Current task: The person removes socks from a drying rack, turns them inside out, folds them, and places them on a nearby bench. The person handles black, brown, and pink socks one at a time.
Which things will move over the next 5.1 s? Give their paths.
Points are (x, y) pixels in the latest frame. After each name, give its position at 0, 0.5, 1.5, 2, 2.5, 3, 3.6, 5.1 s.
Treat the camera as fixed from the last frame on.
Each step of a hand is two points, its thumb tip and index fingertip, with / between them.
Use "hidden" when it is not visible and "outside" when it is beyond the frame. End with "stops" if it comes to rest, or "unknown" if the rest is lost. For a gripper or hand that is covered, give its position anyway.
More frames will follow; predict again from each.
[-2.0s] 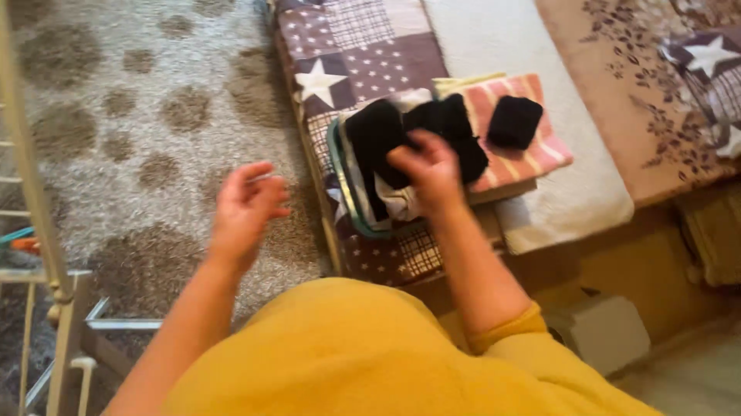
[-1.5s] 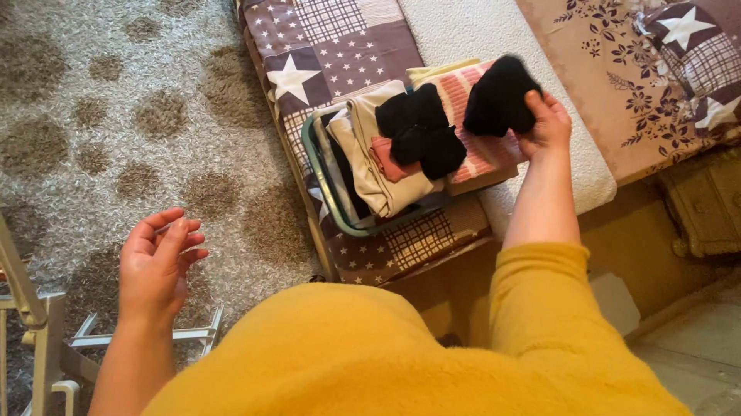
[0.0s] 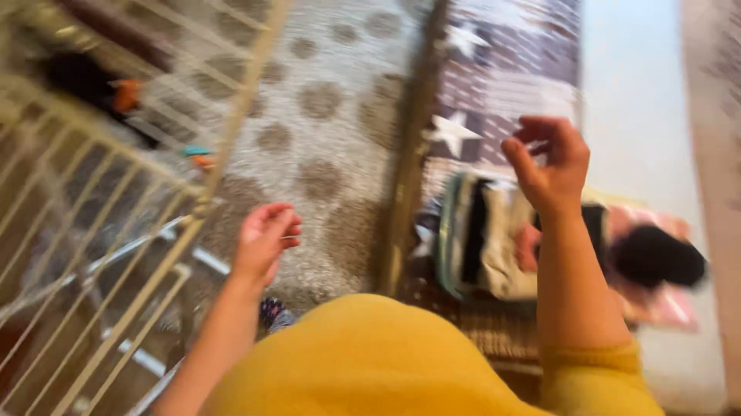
pair of black socks: (88, 79) (88, 79) (31, 85) (143, 155) (242, 155) (232, 143) (233, 123) (260, 128)
left hand: (288, 212)/(286, 207) (163, 192)/(164, 190) (7, 73)/(25, 74) (121, 147)/(128, 155) (214, 158)/(202, 136) (188, 128)/(173, 112) (222, 158)/(225, 127) (243, 145)/(216, 112)
right hand: (503, 142)/(524, 125) (217, 141)/(220, 130) (115, 123)/(129, 118) (125, 161)/(133, 89) (235, 153)/(234, 122) (252, 80)/(246, 41) (207, 69)/(199, 17) (265, 124)/(272, 113)

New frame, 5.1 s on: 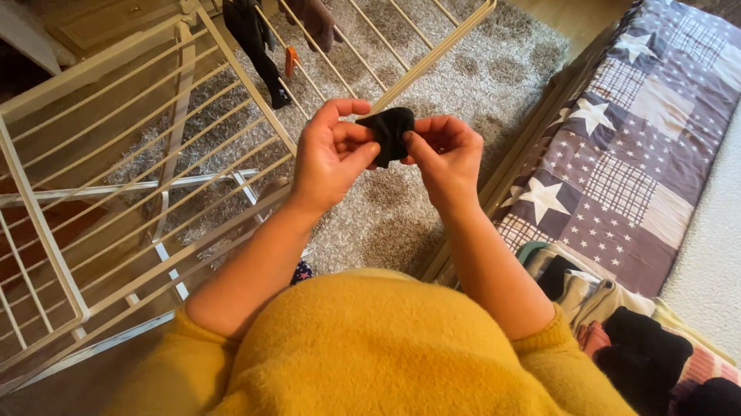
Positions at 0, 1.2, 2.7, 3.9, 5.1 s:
pair of black socks: (389, 134) (386, 183) (674, 373) hidden hidden
pair of brown socks: (317, 23) (317, 23) (317, 23) (317, 23) (225, 92)
left hand: (377, 146)/(369, 109) (398, 136)/(396, 140) (418, 177)/(421, 168) (227, 133)/(229, 125) (137, 31)/(145, 26)
right hand: (401, 134)/(410, 127) (398, 190)/(398, 167) (689, 393)/(698, 406) (335, 26)/(342, 42) outside/(327, 19)

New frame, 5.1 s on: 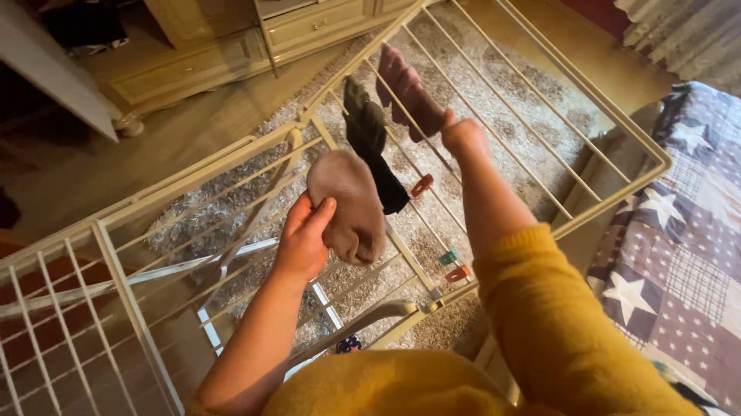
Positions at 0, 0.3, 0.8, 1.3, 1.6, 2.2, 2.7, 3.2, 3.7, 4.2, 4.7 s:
pair of brown socks: (347, 208) (339, 203) (367, 205) (403, 222) (424, 255) (477, 296) (468, 269) (475, 273) (462, 266) (442, 259) (455, 258)
left hand: (333, 200)/(335, 189) (313, 206)/(321, 190) (345, 217)/(353, 195) (422, 251)/(416, 234) (462, 274)/(439, 258) (587, 361)/(598, 352) (583, 379)/(558, 328) (570, 367)/(527, 304) (531, 349)/(521, 310) (514, 333)/(507, 321) (511, 317)/(513, 311)
right hand: (439, 111)/(455, 140) (456, 103)/(460, 106) (390, 218)/(407, 216) (457, 295)/(458, 271) (512, 357)/(515, 343) (537, 320)/(532, 321) (630, 349)/(590, 315) (575, 400)/(607, 330) (565, 360)/(581, 323) (543, 335)/(543, 327) (580, 336)/(573, 332)

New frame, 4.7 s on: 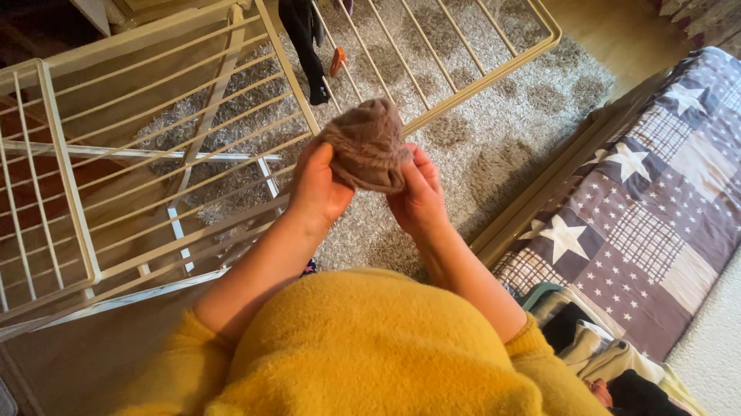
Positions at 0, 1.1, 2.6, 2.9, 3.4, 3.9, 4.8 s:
pair of brown socks: (367, 146) (404, 173) (442, 170) (454, 186) (472, 199) (492, 201) (626, 355)
left hand: (342, 139)/(342, 131) (388, 149)/(403, 155) (423, 137)/(434, 138) (437, 168)/(443, 166) (458, 182)/(460, 187) (467, 187)/(458, 200) (489, 199)/(479, 218)
right hand: (399, 160)/(393, 156) (411, 126)/(396, 141) (430, 176)/(431, 163) (450, 191)/(447, 187) (473, 206)/(467, 188) (484, 201)/(492, 193) (599, 371)/(611, 374)

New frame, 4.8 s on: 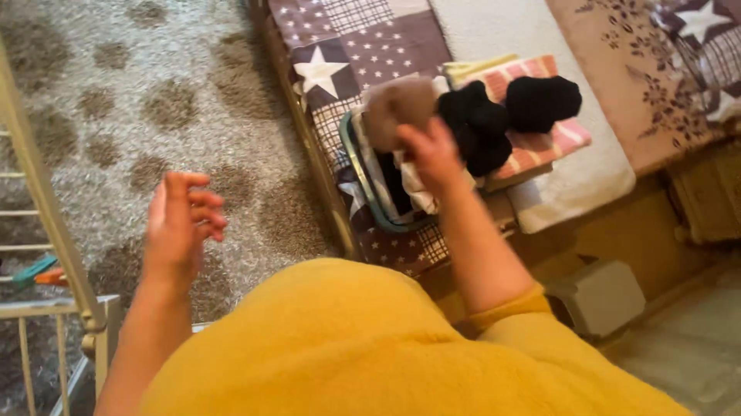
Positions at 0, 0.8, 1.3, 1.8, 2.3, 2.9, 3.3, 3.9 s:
pair of brown socks: (399, 110) (561, 83) (546, 97) (537, 85) (534, 93) hidden hidden hidden
left hand: (168, 171)/(205, 181) (163, 227)/(169, 230) (163, 230)/(163, 234) (158, 235)/(159, 238) (126, 258)/(125, 261) outside outside outside
right hand: (403, 139)/(411, 129) (567, 88)/(574, 94) (558, 94)/(568, 117) (539, 93)/(539, 112) (530, 97)/(532, 124) outside outside outside

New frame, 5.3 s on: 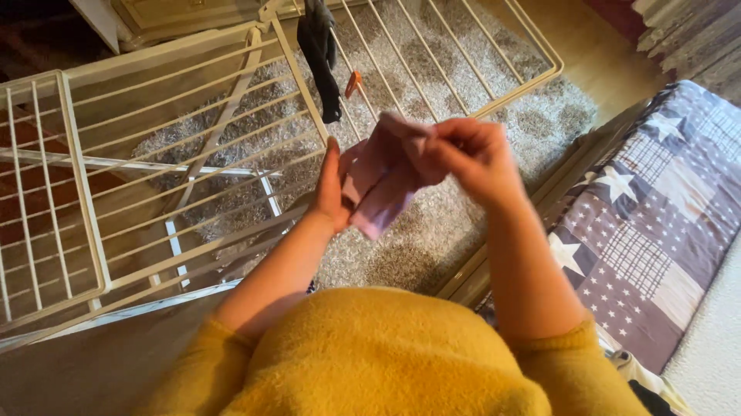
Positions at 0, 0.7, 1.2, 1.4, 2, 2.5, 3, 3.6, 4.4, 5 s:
pair of pink socks: (388, 171) (404, 140) (406, 160) (403, 147) (442, 111) (374, 144) (372, 177) (399, 175) (409, 175) (391, 162)
left hand: (335, 142)/(369, 140) (400, 81)/(399, 81) (434, 111)/(415, 109) (425, 100)/(422, 92) (413, 197)/(423, 169) (339, 85)/(330, 70) (358, 123)/(356, 94) (382, 198)/(421, 239) (388, 171)/(403, 175) (408, 194)/(391, 167)
right hand: (421, 149)/(417, 144) (464, 138)/(453, 109) (423, 94)/(437, 43) (434, 118)/(433, 64) (496, 65)/(496, 44) (442, 220)/(431, 200) (405, 245)/(404, 248) (431, 150)/(407, 133) (449, 149)/(428, 168) (409, 176)/(409, 153)

